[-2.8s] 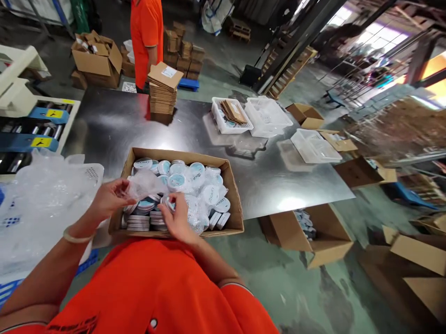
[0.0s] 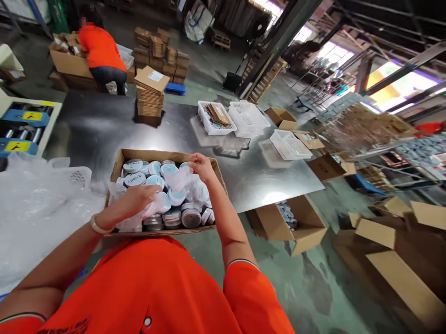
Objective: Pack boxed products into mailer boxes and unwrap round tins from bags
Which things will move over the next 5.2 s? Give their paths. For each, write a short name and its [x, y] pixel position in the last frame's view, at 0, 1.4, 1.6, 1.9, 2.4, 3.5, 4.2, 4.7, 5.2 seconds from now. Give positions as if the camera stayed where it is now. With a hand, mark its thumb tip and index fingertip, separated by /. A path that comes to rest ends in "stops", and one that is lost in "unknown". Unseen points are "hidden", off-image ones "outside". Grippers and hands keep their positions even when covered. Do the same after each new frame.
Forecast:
clear bubble bag: [134, 210] [93, 124] [90, 137] [106, 150] [104, 154] stops
clear bubble bag: [181, 180] [199, 187] [199, 187] [199, 187] [139, 174] [147, 187] [141, 195] [151, 191] [151, 187]
stack of round tins: hidden [92, 128] [92, 141] [107, 152] [99, 153] stops
stack of round tins: hidden hidden hidden hidden hidden hidden hidden [176, 174] [157, 222]
left hand: [155, 197]/[160, 192] [99, 114]/[104, 122] [111, 133]/[109, 138] [114, 150]/[112, 151] [124, 162]/[123, 172] [130, 199]/[143, 182] [125, 199]/[139, 186] [138, 198]/[150, 185] [136, 203]/[151, 190]
right hand: [184, 163]/[190, 161] [193, 196]/[195, 197] [197, 205]/[198, 206] [190, 203]/[192, 206] [150, 182]/[152, 178] [158, 198]/[143, 191] [160, 208]/[154, 211] [174, 187]/[173, 174] [154, 234]/[148, 217]

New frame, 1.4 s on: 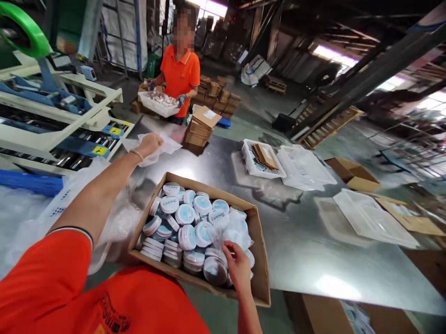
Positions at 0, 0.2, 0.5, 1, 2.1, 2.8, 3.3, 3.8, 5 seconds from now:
clear bubble bag: [153, 148] [146, 156] [153, 168] [150, 171] stops
clear bubble bag: [229, 235] [229, 235] [229, 235] [175, 201] [177, 215] [169, 220] [180, 220] stops
stack of round tins: [151, 150] [146, 159] [153, 169] [147, 169] stops
stack of round tins: hidden hidden hidden hidden hidden hidden [212, 215] [177, 259] [186, 209]
left hand: [161, 141]/[161, 147] [162, 156]/[159, 159] [159, 169]/[157, 170] [169, 189]/[164, 196] [160, 222]/[175, 209] [155, 219]/[170, 211] [167, 223]/[181, 214] [164, 229]/[181, 221] [170, 215]/[177, 211]
right hand: [222, 244]/[222, 245] [224, 256]/[224, 257] [216, 251]/[216, 253] [182, 213]/[184, 208] [184, 231]/[173, 218] [182, 240]/[175, 242] [208, 231]/[208, 213] [173, 274]/[171, 250] [182, 219]/[193, 204]

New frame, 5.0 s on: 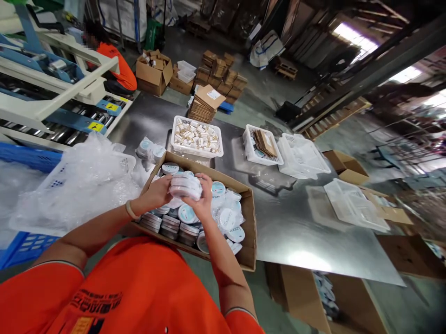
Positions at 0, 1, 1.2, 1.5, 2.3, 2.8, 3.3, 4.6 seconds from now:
clear bubble bag: [178, 197] [155, 134] [161, 138] [165, 143] [165, 143] [165, 143] [165, 143] hidden
clear bubble bag: [229, 212] [229, 212] [229, 212] [223, 212] [229, 216] [197, 204] [188, 198] [155, 135]
stack of round tins: [185, 187] [156, 134] [162, 140] [166, 146] [166, 146] [166, 146] [166, 146] hidden
stack of round tins: hidden hidden hidden hidden hidden [229, 226] [218, 208] [156, 138]
left hand: [170, 192]/[177, 189] [164, 129]/[167, 126] [175, 140]/[170, 138] [192, 164]/[190, 163] [232, 211]/[225, 211] [199, 192]/[200, 194] [187, 189]/[199, 194] [151, 125]/[157, 121]
right hand: [182, 195]/[193, 182] [191, 217]/[189, 218] [209, 225]/[212, 222] [208, 225]/[217, 219] [233, 206]/[234, 212] [222, 226]/[227, 215] [224, 217]/[222, 208] [198, 202]/[199, 196]

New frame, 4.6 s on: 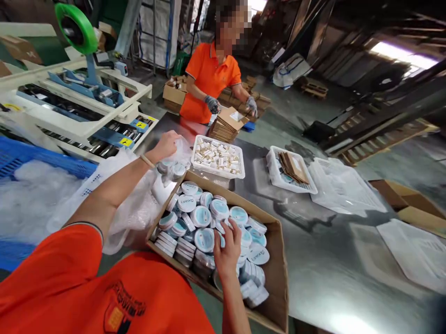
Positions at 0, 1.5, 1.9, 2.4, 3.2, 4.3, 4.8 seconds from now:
clear bubble bag: [177, 154] [178, 163] [178, 163] [178, 163] [178, 163] hidden hidden
clear bubble bag: hidden [144, 186] [184, 213] [200, 226] [204, 224] [197, 221] [200, 215]
stack of round tins: hidden hidden hidden hidden hidden [232, 228] [247, 221]
left hand: [175, 146]/[181, 142] [150, 180]/[146, 180] [189, 206]/[191, 188] [202, 215]/[202, 202] [195, 236]/[197, 237] [183, 220]/[194, 221] [185, 212]/[199, 205]
right hand: [217, 230]/[218, 223] [191, 222]/[200, 209] [198, 217]/[198, 214] [213, 230]/[218, 230] [201, 220]/[204, 235] [230, 225]/[243, 231] [239, 223]/[256, 220]

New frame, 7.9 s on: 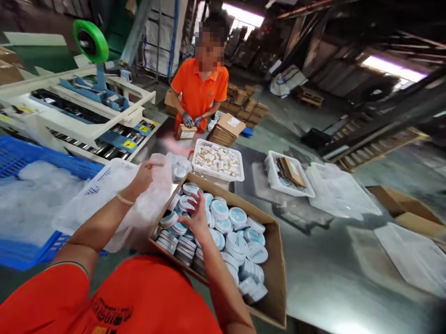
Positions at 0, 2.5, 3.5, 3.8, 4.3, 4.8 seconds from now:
clear bubble bag: [157, 186] [175, 196] [155, 166] [152, 163] stops
clear bubble bag: hidden hidden [141, 210] [142, 215] [165, 210] [193, 213]
stack of round tins: hidden [202, 202] [157, 168] stops
left hand: [165, 167]/[160, 166] [189, 205]/[198, 195] [163, 159]/[165, 158] [143, 207]/[156, 198] [180, 200]/[173, 198] unknown
right hand: [174, 216]/[193, 192] [194, 205]/[204, 197] [207, 221]/[215, 215] [200, 219]/[205, 213] [179, 221]/[184, 199] [210, 226]/[211, 227]

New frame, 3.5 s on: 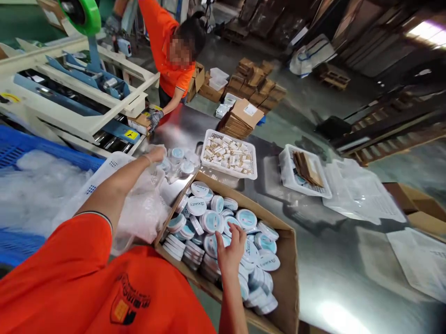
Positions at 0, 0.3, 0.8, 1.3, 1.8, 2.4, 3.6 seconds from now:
clear bubble bag: [145, 212] [147, 217] [172, 217] [202, 220] [186, 219] [179, 237] [180, 222]
stack of round tins: hidden hidden hidden hidden [218, 228] [206, 218] [196, 218]
left hand: [169, 155]/[171, 154] [148, 213]/[161, 202] [191, 215]/[182, 209] unknown
right hand: [218, 229]/[226, 222] [210, 227]/[215, 219] [190, 240]/[194, 209] [225, 245]/[223, 242] [199, 234]/[200, 243] [203, 221]/[211, 212] [197, 236]/[209, 217]

